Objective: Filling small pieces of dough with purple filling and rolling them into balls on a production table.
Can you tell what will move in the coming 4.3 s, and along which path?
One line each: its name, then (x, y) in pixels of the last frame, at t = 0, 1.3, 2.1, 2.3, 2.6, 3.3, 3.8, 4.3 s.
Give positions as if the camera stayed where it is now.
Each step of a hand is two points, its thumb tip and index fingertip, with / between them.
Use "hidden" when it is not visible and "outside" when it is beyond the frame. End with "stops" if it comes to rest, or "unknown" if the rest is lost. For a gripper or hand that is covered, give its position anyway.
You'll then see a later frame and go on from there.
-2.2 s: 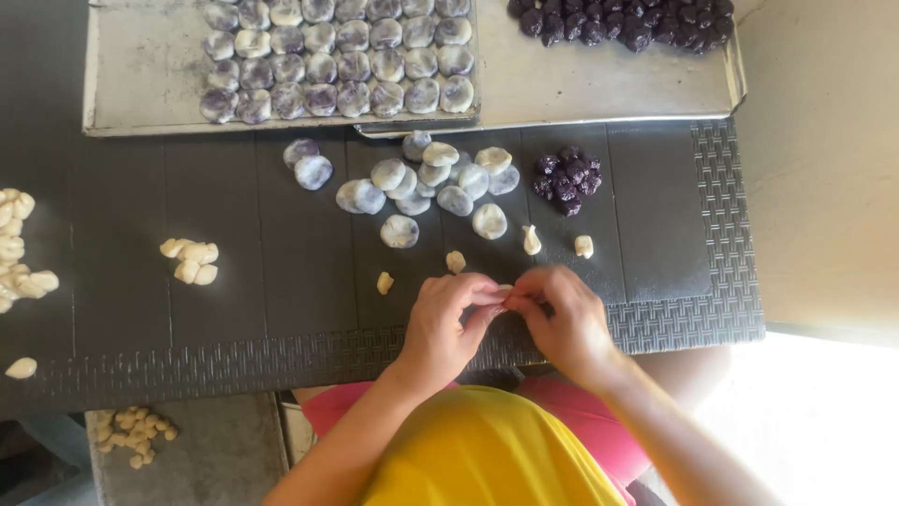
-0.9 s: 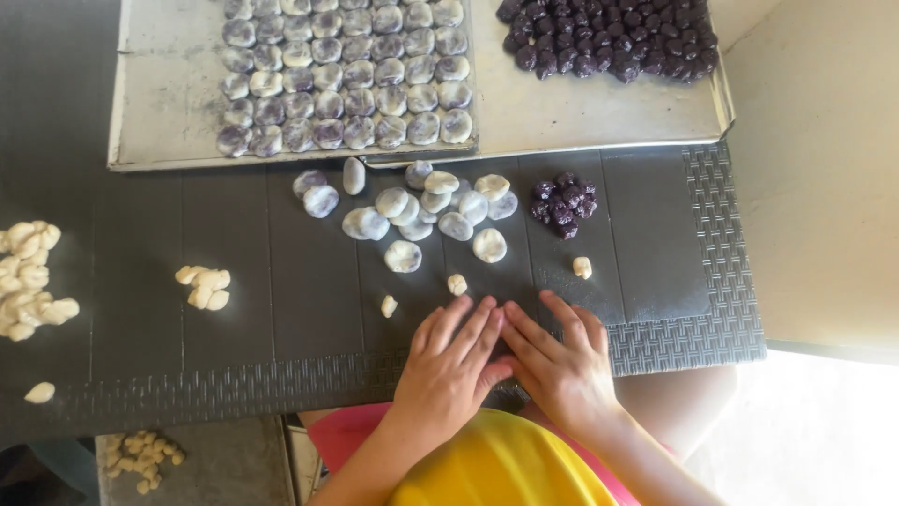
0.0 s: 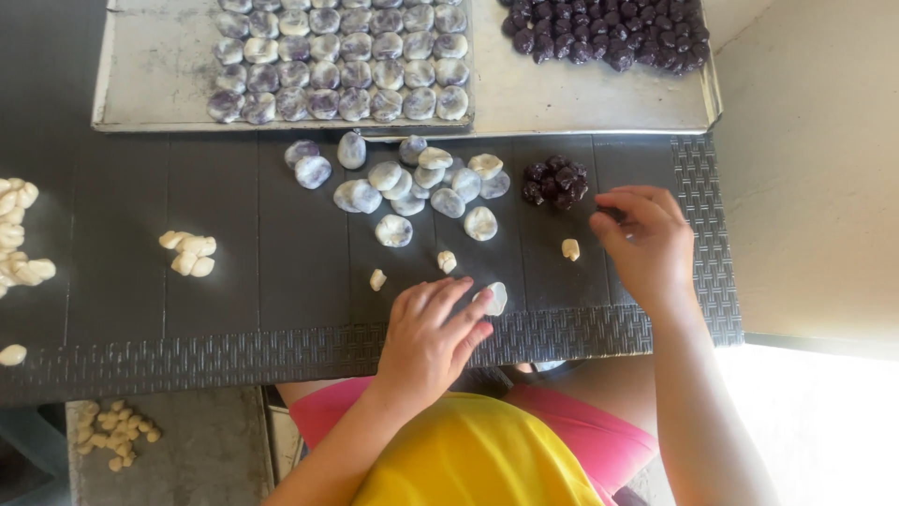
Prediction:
small dough piece: (493, 298) (505, 288) (492, 305) (490, 307) (491, 304) (373, 204) stops
small dough piece: (570, 249) (570, 249) (570, 249) (570, 249) (570, 249) (529, 274) (502, 291) (500, 286)
purple filling ball: hidden hidden hidden hidden hidden hidden (568, 197) (499, 294)
left hand: (491, 331)/(495, 294) (513, 312)/(507, 290) (481, 301)/(492, 271) (447, 288)/(457, 275) (468, 285)/(481, 277) (469, 297)/(487, 277) (508, 336)/(503, 302) (494, 277)/(491, 275)
right hand: (599, 216)/(602, 198) (503, 299)/(502, 288) (508, 304)/(513, 275) (489, 309)/(503, 270) (490, 316)/(504, 277) (491, 291)/(487, 280) (542, 209)/(580, 177) (501, 313)/(501, 294)

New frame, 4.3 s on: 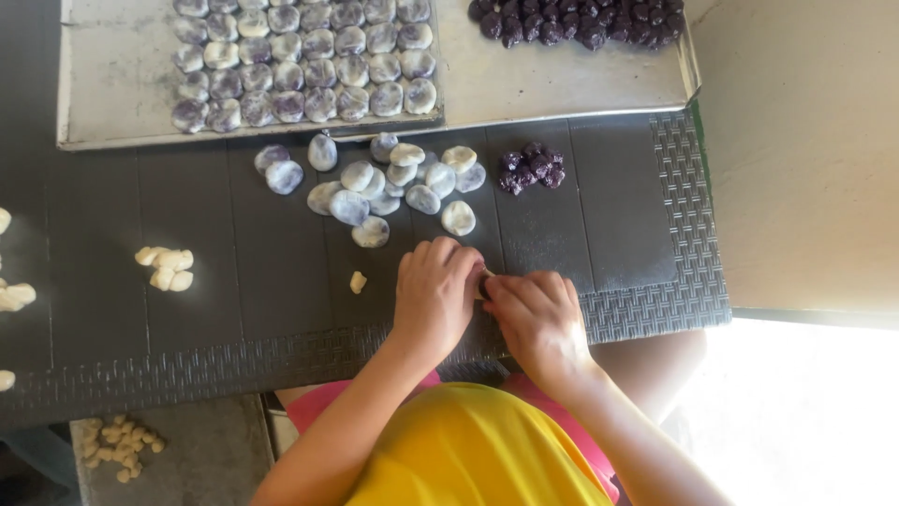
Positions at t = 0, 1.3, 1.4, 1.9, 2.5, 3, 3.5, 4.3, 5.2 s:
small dough piece: (486, 278) (482, 281) (494, 276) (491, 284) (490, 249) (459, 183) stops
small dough piece: (428, 253) (428, 253) (428, 253) (428, 253) (435, 258) (455, 273) (475, 288) (476, 286) (486, 292)
purple filling ball: hidden hidden hidden hidden hidden hidden hidden (519, 257) (487, 305)
left hand: (480, 270)/(476, 267) (483, 293)/(483, 293) (488, 279)/(496, 278) (447, 283)/(454, 268) (433, 265)/(437, 255) (482, 330)/(472, 273) (481, 335)/(483, 287) (467, 285)/(468, 281) (473, 307)/(473, 283)
right hand: (487, 305)/(486, 286) (504, 278)/(492, 268) (508, 276)/(496, 250) (490, 285)/(501, 251) (488, 250)/(481, 238) (473, 314)/(471, 283) (555, 176)/(540, 158) (512, 269)/(532, 236) (485, 306)/(483, 285)

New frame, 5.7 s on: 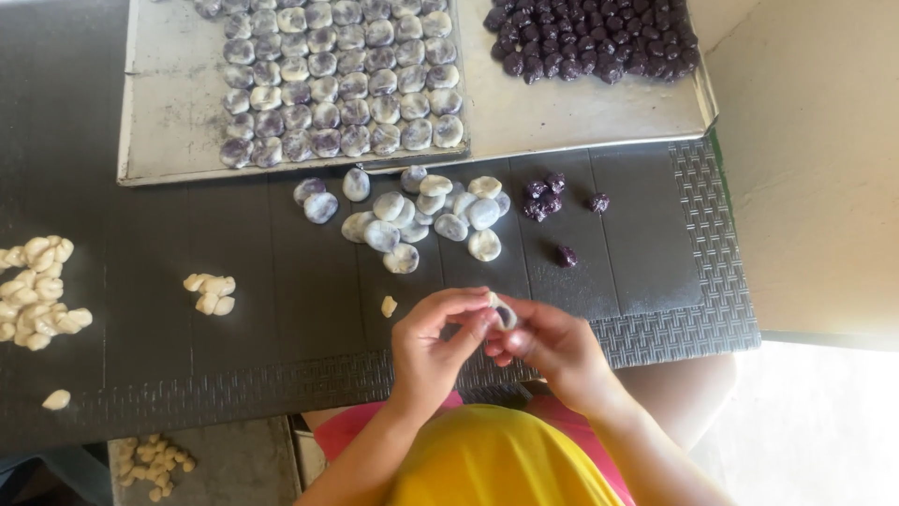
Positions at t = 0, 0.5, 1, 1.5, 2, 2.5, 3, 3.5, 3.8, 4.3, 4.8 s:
small dough piece: (503, 313) (505, 320) (508, 325) (504, 321) (480, 213) stops
small dough piece: (388, 305) (388, 305) (388, 305) (385, 307) (417, 310) (454, 314) (498, 319) (503, 313) (500, 314) (501, 312) (506, 299)
purple filling ball: (566, 256) (566, 256) (566, 256) (566, 256) (566, 256) (566, 256) (566, 256) (553, 283) (515, 303) hidden hidden
left hand: (493, 318)/(490, 296) (497, 309)/(501, 305) (486, 336)/(492, 312) (377, 335)/(381, 300) (490, 337)/(491, 314) (509, 367)/(497, 304) (418, 323)/(351, 281) (493, 320)/(491, 304) (491, 308)/(488, 303) (494, 318)/(496, 304) (511, 323)/(503, 299)
right hand: (497, 338)/(489, 310) (527, 321)/(508, 300) (501, 316)/(511, 285) (510, 317)/(511, 319) (499, 324)/(495, 316) (504, 353)/(500, 313) (589, 241)/(591, 219) (545, 285)/(545, 270) (518, 313)/(516, 296) (497, 316)/(505, 305) (513, 308)/(509, 300)

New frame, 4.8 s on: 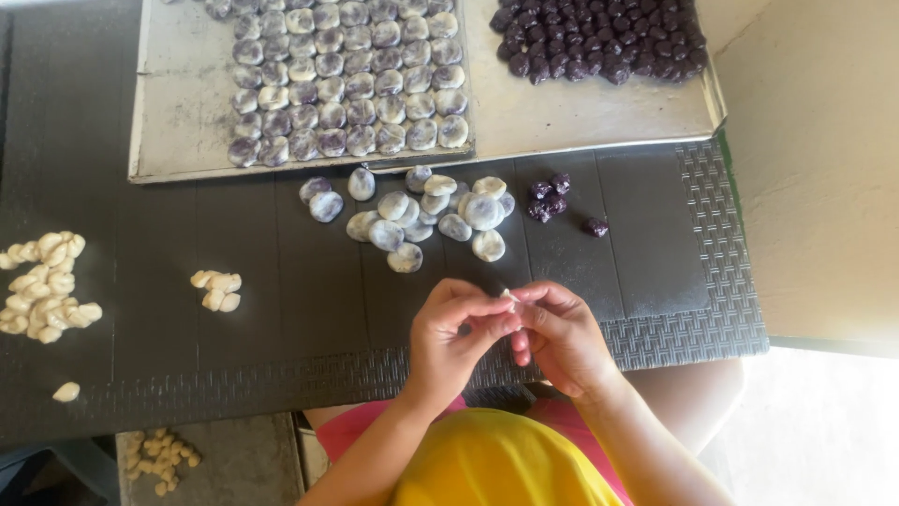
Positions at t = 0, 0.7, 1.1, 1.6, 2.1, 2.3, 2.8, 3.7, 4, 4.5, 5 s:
small dough piece: (508, 298) (502, 298) (503, 310) (467, 271) (417, 198) stops
small dough piece: hidden hidden hidden hidden hidden (435, 330) (502, 301) (502, 310) (498, 314) (502, 324) (509, 300)
purple filling ball: (596, 226) (596, 226) (596, 226) (596, 226) (596, 226) (596, 226) (596, 226) (523, 288) (499, 309) (505, 328) (508, 306)
left hand: (514, 322)/(506, 298) (495, 309)/(499, 274) (483, 320)/(486, 290) (237, 301)/(209, 298) (220, 308)/(211, 300) (432, 331)/(429, 307) (448, 317)/(461, 295) (495, 311)/(494, 295) (486, 311)/(491, 302) (494, 326)/(497, 310) (504, 312)/(501, 291)
right hand: (516, 307)/(512, 299) (506, 299)/(514, 286) (496, 315)/(500, 274) (477, 284)/(466, 264) (512, 331)/(508, 304) (466, 357)/(468, 306) (495, 306)/(503, 298) (514, 300)/(514, 286) (519, 329)/(504, 319) (505, 339)/(505, 316) (516, 308)/(501, 306)

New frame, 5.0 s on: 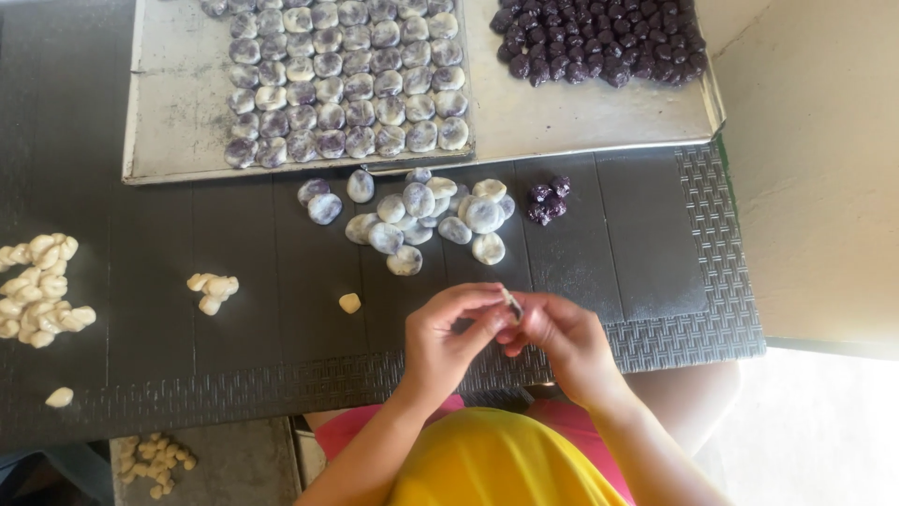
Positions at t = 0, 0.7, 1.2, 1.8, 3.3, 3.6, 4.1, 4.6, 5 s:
small dough piece: (510, 302) (491, 314) (493, 318) (501, 330) (423, 213) stops
small dough piece: (350, 302) (350, 302) (350, 302) (350, 302) (499, 319) (498, 314) (496, 325) (504, 311) (500, 315)
purple filling ball: hidden hidden hidden hidden (579, 225) (494, 321) (502, 333) (508, 319) hidden
left hand: (507, 315)/(503, 293) (486, 322)/(483, 283) (461, 325)/(472, 331) (358, 314)/(341, 293) (489, 329)/(490, 307) (487, 309)/(487, 305) (483, 333)/(486, 314) (500, 324)/(497, 302) (497, 315)/(493, 300)
right hand: (519, 310)/(502, 308) (503, 330)/(514, 293) (494, 309)/(499, 276) (494, 340)/(492, 324) (578, 239)/(581, 212) (499, 345)/(496, 331) (495, 343)/(502, 301) (504, 330)/(495, 314) (517, 317)/(512, 282)

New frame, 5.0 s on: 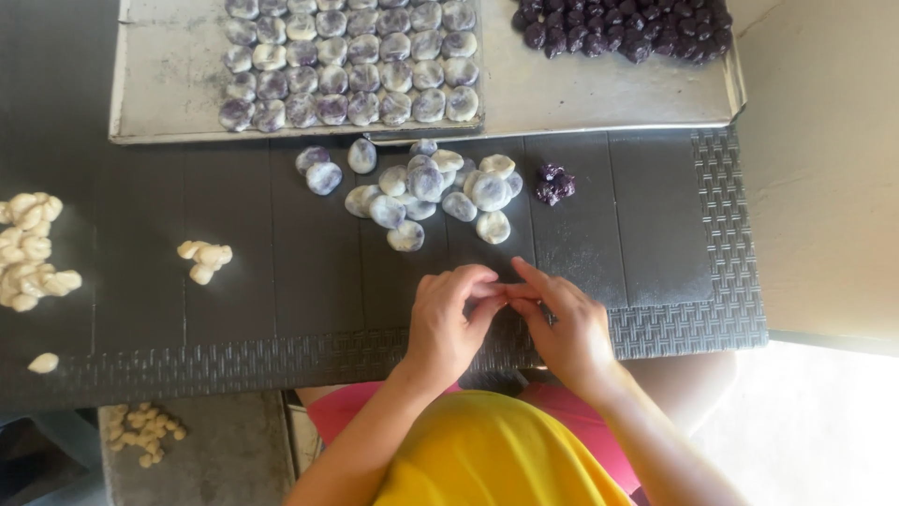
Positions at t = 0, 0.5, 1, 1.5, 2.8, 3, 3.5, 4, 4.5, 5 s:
small dough piece: (503, 296) (497, 300) (487, 286) (417, 172) stops
small dough piece: hidden hidden hidden (492, 289) (509, 297) (509, 295) (508, 291) (524, 300) (509, 294) (510, 288)
purple filling ball: hidden hidden hidden hidden hidden (565, 260) (501, 298) (526, 310) hidden hidden
left hand: (500, 296)/(497, 280) (226, 264)/(211, 264) (229, 281)/(221, 269) (479, 312)/(486, 277) (504, 326)/(508, 286) (501, 295)/(499, 287) (497, 312)/(499, 290) (513, 326)/(516, 296) (506, 301)/(511, 288) (502, 299)/(509, 290)
right hand: (521, 298)/(518, 263) (494, 301)/(495, 253) (490, 284)/(494, 283) (493, 303)/(492, 289) (596, 231)/(602, 212) (569, 265)/(561, 241) (503, 298)/(508, 261) (539, 311)/(532, 293) (507, 308)/(509, 290) (510, 291)/(518, 270)

